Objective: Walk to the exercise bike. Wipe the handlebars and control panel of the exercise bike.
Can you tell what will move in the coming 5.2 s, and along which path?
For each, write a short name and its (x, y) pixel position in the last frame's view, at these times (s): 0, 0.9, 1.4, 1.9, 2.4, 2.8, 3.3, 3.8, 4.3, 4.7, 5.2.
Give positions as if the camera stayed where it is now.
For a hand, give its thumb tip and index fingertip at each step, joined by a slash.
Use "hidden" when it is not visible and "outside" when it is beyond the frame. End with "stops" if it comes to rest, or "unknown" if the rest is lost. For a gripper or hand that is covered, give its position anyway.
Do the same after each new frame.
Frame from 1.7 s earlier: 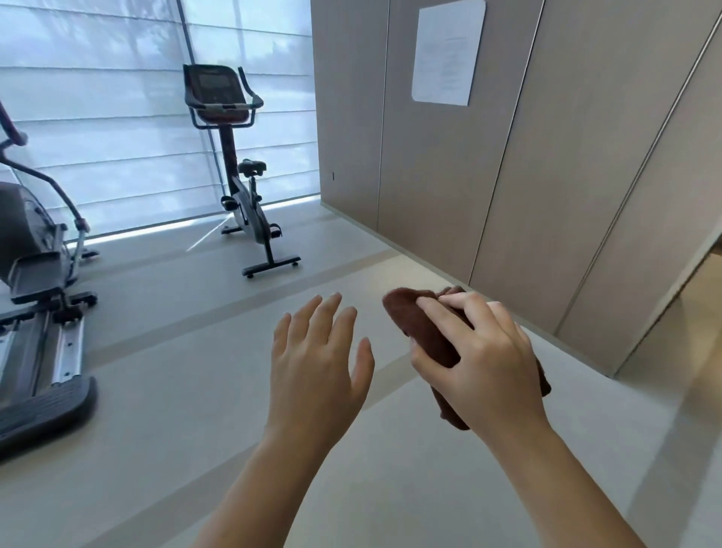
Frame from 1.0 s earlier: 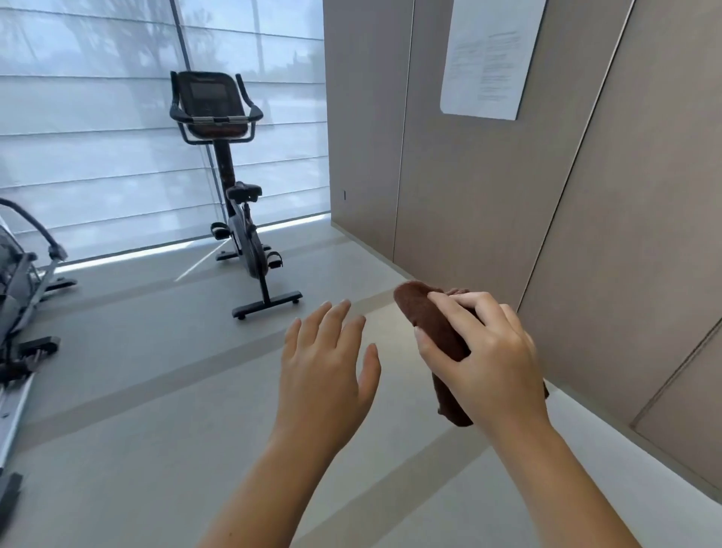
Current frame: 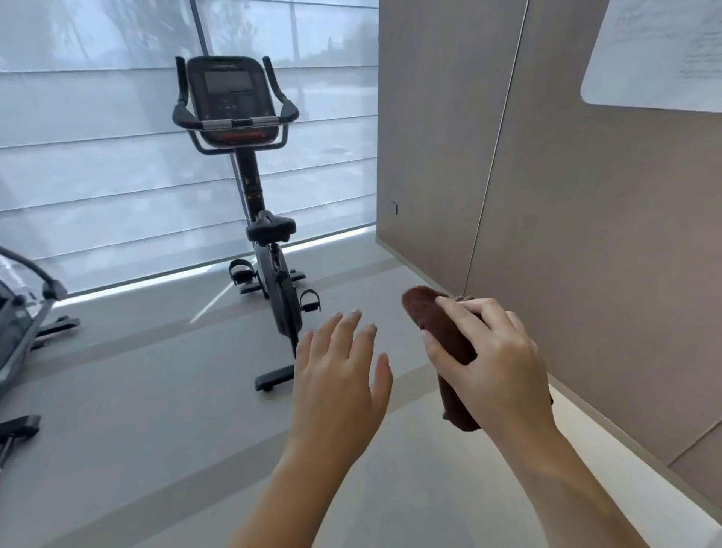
brown rag: (452, 345) (398, 172) (374, 147) (375, 125) (351, 118) (315, 102) (302, 93) (276, 67) (274, 70) (278, 79) (275, 77)
left hand: (380, 363)/(368, 332) (373, 185)/(370, 176) (358, 163)/(355, 156) (361, 140)/(358, 135) (332, 123)/(329, 118) (297, 98)/(293, 96) (283, 88)/(280, 82) (271, 82)/(268, 70) (268, 84)/(269, 73) (270, 84)/(270, 72) (261, 91)/(259, 84)
right hand: (428, 330)/(437, 302) (389, 165)/(393, 162) (368, 142)/(370, 140) (370, 120)/(370, 119) (346, 116)/(346, 112) (310, 99)/(310, 92) (297, 90)/(296, 83) (273, 63)/(272, 55) (270, 67)/(269, 59) (274, 75)/(273, 67) (270, 75)/(268, 68)

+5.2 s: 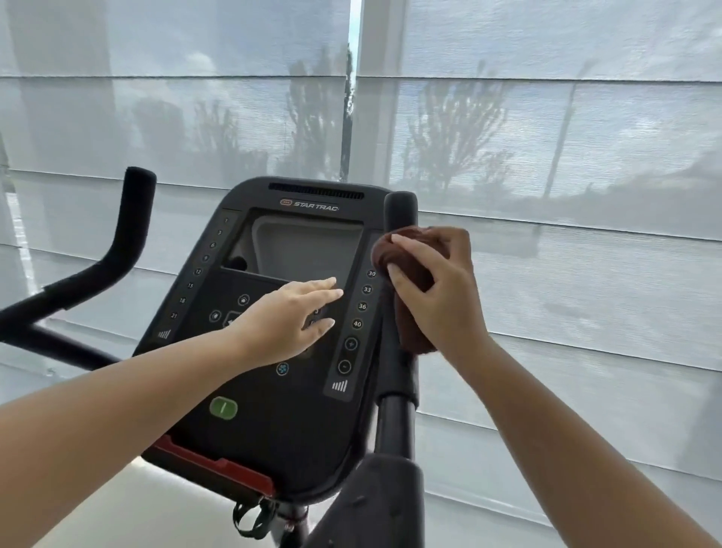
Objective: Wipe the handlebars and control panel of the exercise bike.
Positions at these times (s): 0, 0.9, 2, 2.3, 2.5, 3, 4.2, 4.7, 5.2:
brown rag: (413, 280) (402, 352) (389, 260) (395, 340) (379, 268) (390, 268) (434, 466) (481, 500) outside
left hand: (333, 318)/(346, 285) (316, 458)/(366, 397) (325, 542)/(391, 458) (330, 537)/(390, 456) (329, 547)/(390, 456) (325, 545)/(391, 457) (304, 534)/(373, 457) outside/(343, 524) outside
right hand: (390, 270)/(392, 237) (376, 346)/(374, 309) (373, 266)/(374, 239) (375, 345)/(368, 326) (353, 286)/(363, 273) (370, 279)/(370, 256) (392, 449)/(378, 417) (453, 434)/(448, 421) outside/(332, 497)

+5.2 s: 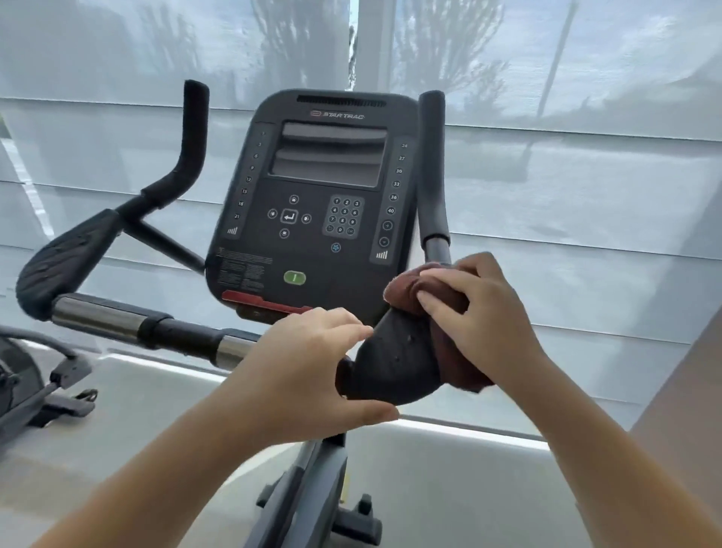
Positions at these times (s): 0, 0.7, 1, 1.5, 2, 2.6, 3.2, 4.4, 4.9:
brown rag: (444, 319) (428, 318) (428, 306) (415, 331) (442, 304) (458, 307) (486, 346) (465, 310) (462, 344)
left hand: (400, 415)/(382, 330) (375, 418)/(355, 365) (377, 416)/(357, 365) (378, 412)/(345, 376) (374, 407)/(348, 370) (394, 392)/(379, 327) stops
right hand: (417, 291)/(416, 268) (409, 294)/(406, 272) (407, 271)/(403, 253) (396, 298)/(398, 275) (424, 274)/(422, 250) (458, 290)/(460, 270) (478, 319)/(492, 287) (452, 278)/(456, 251) (474, 308)/(479, 290)

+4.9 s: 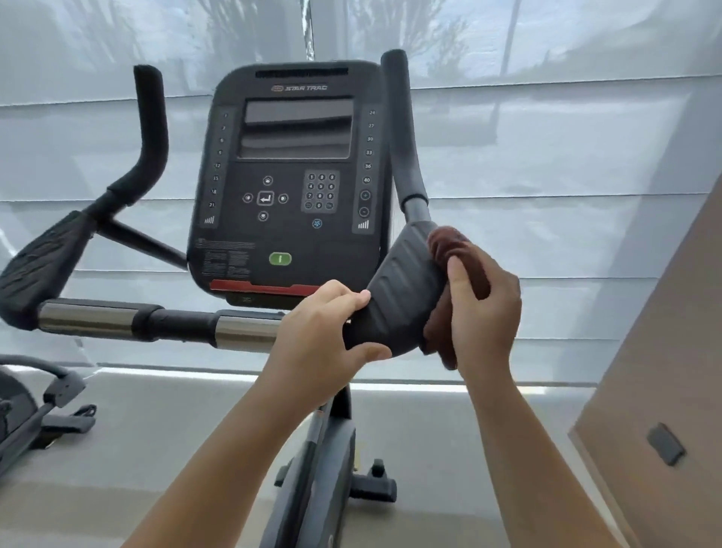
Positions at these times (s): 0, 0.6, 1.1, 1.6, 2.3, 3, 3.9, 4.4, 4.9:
brown rag: (449, 292) (414, 333) (414, 260) (393, 288) (281, 329) (231, 333) (163, 325) (143, 324) (89, 324)
left hand: (391, 347)/(372, 284) (368, 342)/(376, 274) (344, 355)/(351, 320) (334, 373)/(341, 331) (216, 364)/(210, 314) (213, 350)/(210, 322) (112, 353)/(104, 307) (116, 345)/(108, 307) (51, 356)/(32, 304)
right hand: (456, 256)/(459, 239) (421, 313)/(448, 294) (391, 252)/(390, 229) (366, 278)/(364, 254) (247, 357)/(274, 274) (189, 334)/(222, 288) (146, 360)/(134, 277) (120, 357)/(118, 281) (64, 350)/(63, 272)

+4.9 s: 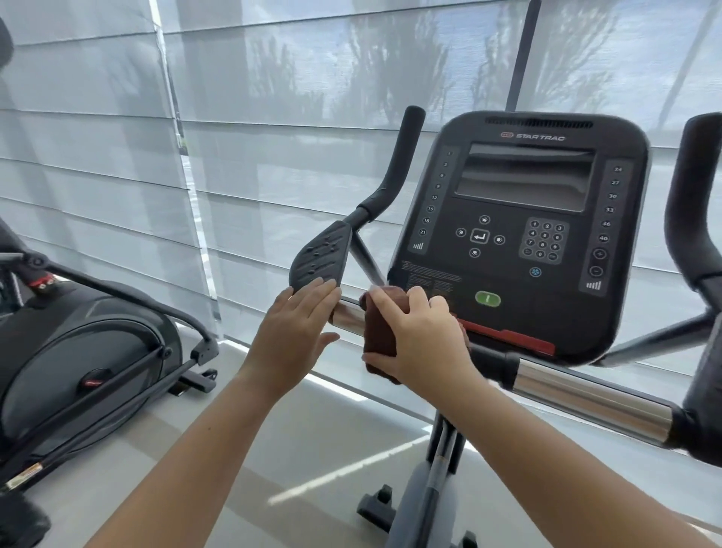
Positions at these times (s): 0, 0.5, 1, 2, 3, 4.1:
brown rag: (385, 329) (373, 326) (406, 330) (414, 339) (480, 356) (606, 403)
left hand: (327, 345)/(331, 297) (321, 332)/(327, 297) (323, 328)/(329, 298) (319, 320)/(328, 297) (377, 349)/(376, 319) (508, 394)/(512, 351)
right hand: (361, 346)/(374, 278) (354, 344)/(371, 291) (388, 360)/(406, 306) (386, 349)/(391, 299) (476, 392)/(476, 327) (582, 429)/(585, 343)

